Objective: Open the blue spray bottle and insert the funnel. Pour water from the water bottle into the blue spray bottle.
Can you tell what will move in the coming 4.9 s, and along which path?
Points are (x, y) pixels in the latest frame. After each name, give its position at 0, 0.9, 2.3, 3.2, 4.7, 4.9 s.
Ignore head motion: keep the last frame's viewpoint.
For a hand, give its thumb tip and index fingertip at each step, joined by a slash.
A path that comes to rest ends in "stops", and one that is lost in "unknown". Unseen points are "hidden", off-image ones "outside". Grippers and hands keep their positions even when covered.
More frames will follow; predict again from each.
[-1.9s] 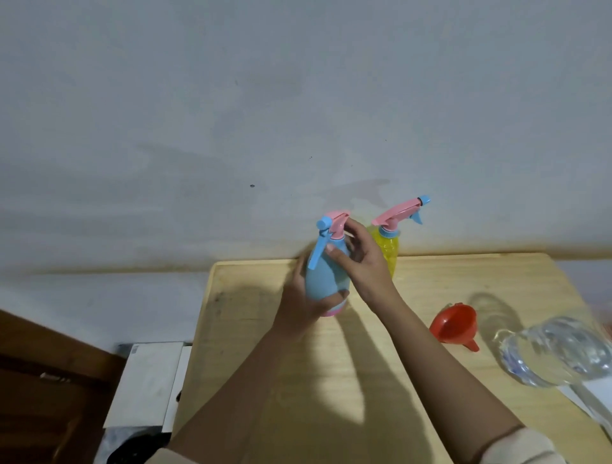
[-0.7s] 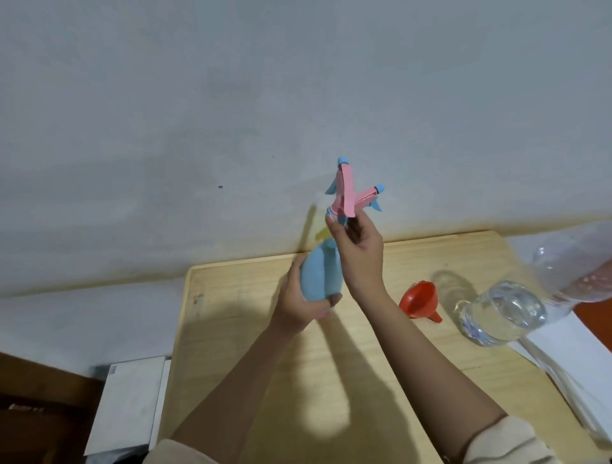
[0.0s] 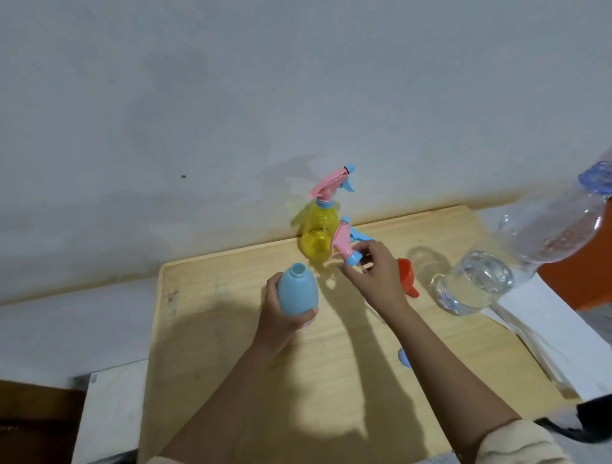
blue spray bottle: (297, 292) (305, 295) (306, 297) (299, 309) (308, 302) (308, 302)
pink and blue spray head: (344, 241) (339, 290) (350, 302) stops
red funnel: (406, 277) (406, 277) (339, 248) (303, 267) stops
clear plastic water bottle: (516, 249) (516, 249) (516, 249) (516, 249) (479, 247) (452, 266)
left hand: (318, 313)/(291, 276) (326, 312)/(293, 279) (330, 309)/(292, 284) (317, 311)/(283, 288) (534, 242)/(476, 198) (489, 250)/(428, 217)
right hand: (340, 264)/(351, 255) (348, 299)/(355, 289) (316, 274)/(345, 221) (281, 291)/(317, 236) (456, 297)/(481, 244) (455, 318)/(463, 248)

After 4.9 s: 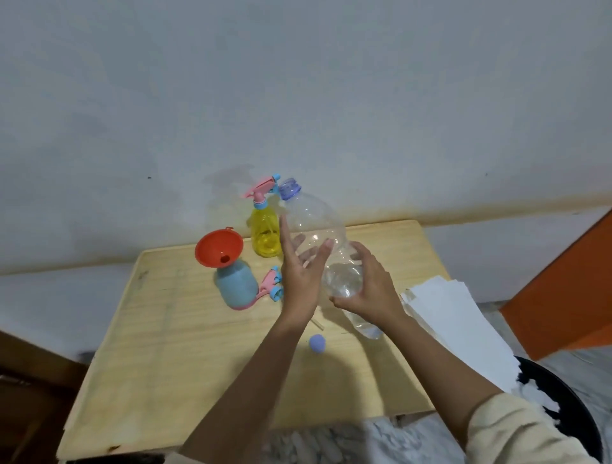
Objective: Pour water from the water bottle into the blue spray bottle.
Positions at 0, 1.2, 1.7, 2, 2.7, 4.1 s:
clear plastic water bottle: (327, 254) (328, 264) (328, 262) (330, 260) (313, 276) (390, 240)
left hand: (336, 237)/(287, 208) (275, 256)/(250, 259) (275, 253)/(248, 256) (274, 252)/(252, 257) (296, 251)/(254, 240) (411, 241)/(374, 192)
right hand: (331, 299)/(350, 243) (341, 294)/(320, 231) (343, 289)/(320, 228) (344, 286)/(320, 226) (329, 316)/(331, 254) (372, 273)/(393, 239)

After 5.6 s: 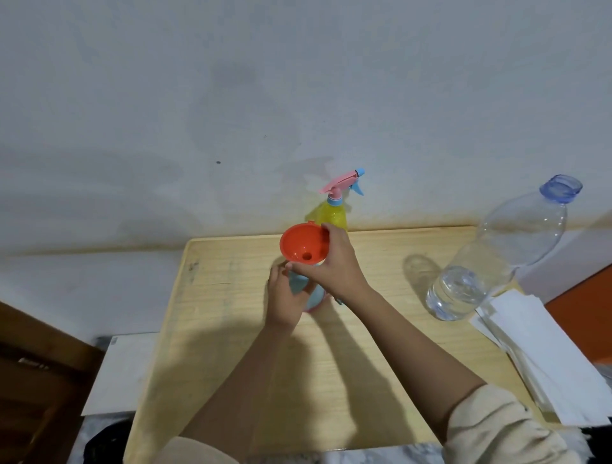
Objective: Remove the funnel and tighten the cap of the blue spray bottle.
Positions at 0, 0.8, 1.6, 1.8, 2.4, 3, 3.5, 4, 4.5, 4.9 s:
pink and blue spray head: (337, 300) (337, 300) (337, 300) (337, 300) (337, 300) (336, 284) (359, 221) (344, 176) (312, 237) (317, 233)
red funnel: (305, 244) (302, 241) (390, 268) (398, 282) (393, 290) (398, 292) stops
left hand: (318, 279)/(302, 261) (318, 281)/(302, 259) (317, 281)/(297, 261) (317, 282)/(297, 261) (317, 285)/(297, 261) (316, 284)/(297, 261) (314, 283)/(298, 259) (316, 284)/(298, 260) (327, 290)/(294, 262) (323, 296)/(298, 257)
right hand: (288, 265)/(320, 220) (284, 262)/(316, 218) (370, 280)/(407, 254) (379, 294)/(412, 268) (373, 297)/(405, 275) (337, 301)/(344, 288) (345, 239)/(355, 232) (324, 197)/(337, 185) (301, 259)/(305, 246) (307, 255)/(309, 242)

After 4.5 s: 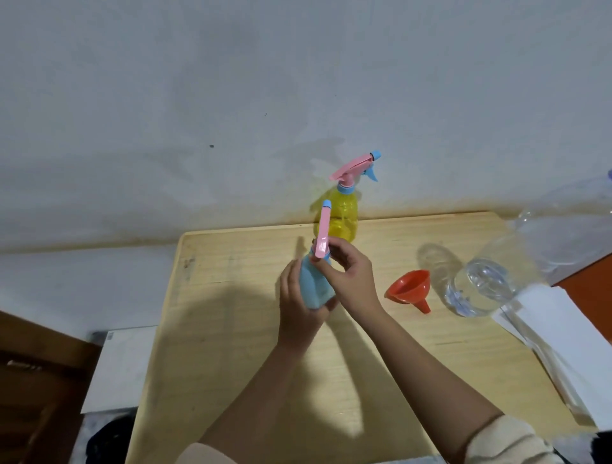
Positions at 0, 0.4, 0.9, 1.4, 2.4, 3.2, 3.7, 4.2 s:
blue spray bottle: (317, 282) (316, 277) (322, 268) (322, 262) (336, 287) (364, 335) outside outside
pink and blue spray head: (323, 232) (325, 228) (333, 198) (343, 191) (366, 260) (486, 399) outside outside
left hand: (340, 289)/(302, 258) (334, 295)/(305, 252) (342, 289)/(309, 233) (346, 286)/(311, 224) (362, 316)/(324, 240) (392, 366)/(350, 274) outside/(366, 416) outside
right hand: (312, 257)/(316, 242) (318, 252)/(319, 237) (340, 221)/(328, 213) (335, 215)/(336, 201) (345, 231)/(340, 217) (363, 247)/(379, 246) (393, 369)/(382, 380) outside

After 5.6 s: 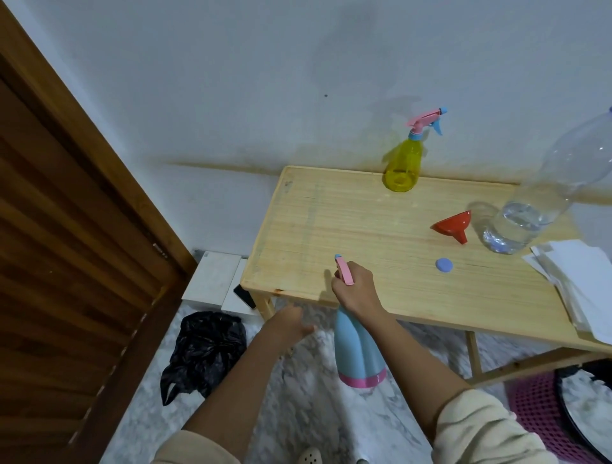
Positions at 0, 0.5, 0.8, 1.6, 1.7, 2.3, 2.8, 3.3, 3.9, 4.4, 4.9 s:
blue spray bottle: (358, 346) (353, 354) (350, 363) (350, 355) (351, 354) (344, 348) (348, 262) (367, 184) (355, 153) stops
pink and blue spray head: (344, 271) (344, 286) (344, 289) (341, 281) (341, 280) (332, 276) (356, 195) (375, 129) (366, 122) stops
left hand: (314, 323)/(301, 322) (313, 325)/(299, 328) (312, 326)/(299, 328) (309, 323)/(294, 323) (309, 323)/(294, 322) (304, 312)/(290, 310) (358, 281)/(353, 241) (374, 196)/(374, 169) (363, 165)/(352, 151) (364, 153)/(362, 145) (361, 156)/(355, 147)
right hand: (342, 283)/(346, 284) (342, 294)/(343, 298) (342, 298)/(343, 305) (339, 294)/(344, 295) (338, 291)/(343, 293) (331, 287)/(336, 289) (347, 207)/(350, 208) (367, 153)/(375, 134) (356, 134)/(376, 122) (357, 132)/(380, 126) (360, 130)/(382, 127)

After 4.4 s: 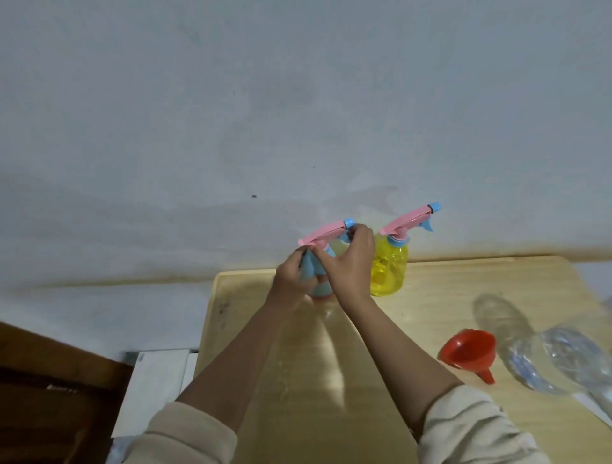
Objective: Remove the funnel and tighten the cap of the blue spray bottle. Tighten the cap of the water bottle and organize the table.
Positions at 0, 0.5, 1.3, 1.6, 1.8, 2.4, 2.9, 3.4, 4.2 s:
clear plastic water bottle: (572, 354) (572, 354) (572, 354) outside outside outside stops
small blue bottle cap: (476, 439) (476, 439) (476, 439) (476, 438) (474, 436) outside outside outside outside
left hand: (327, 275)/(321, 250) (323, 275)/(311, 248) outside outside outside outside outside outside outside
right hand: (311, 243)/(343, 228) (316, 240)/(345, 227) (529, 388)/(537, 372) (472, 445)/(479, 423) (475, 437)/(472, 424) outside outside outside outside

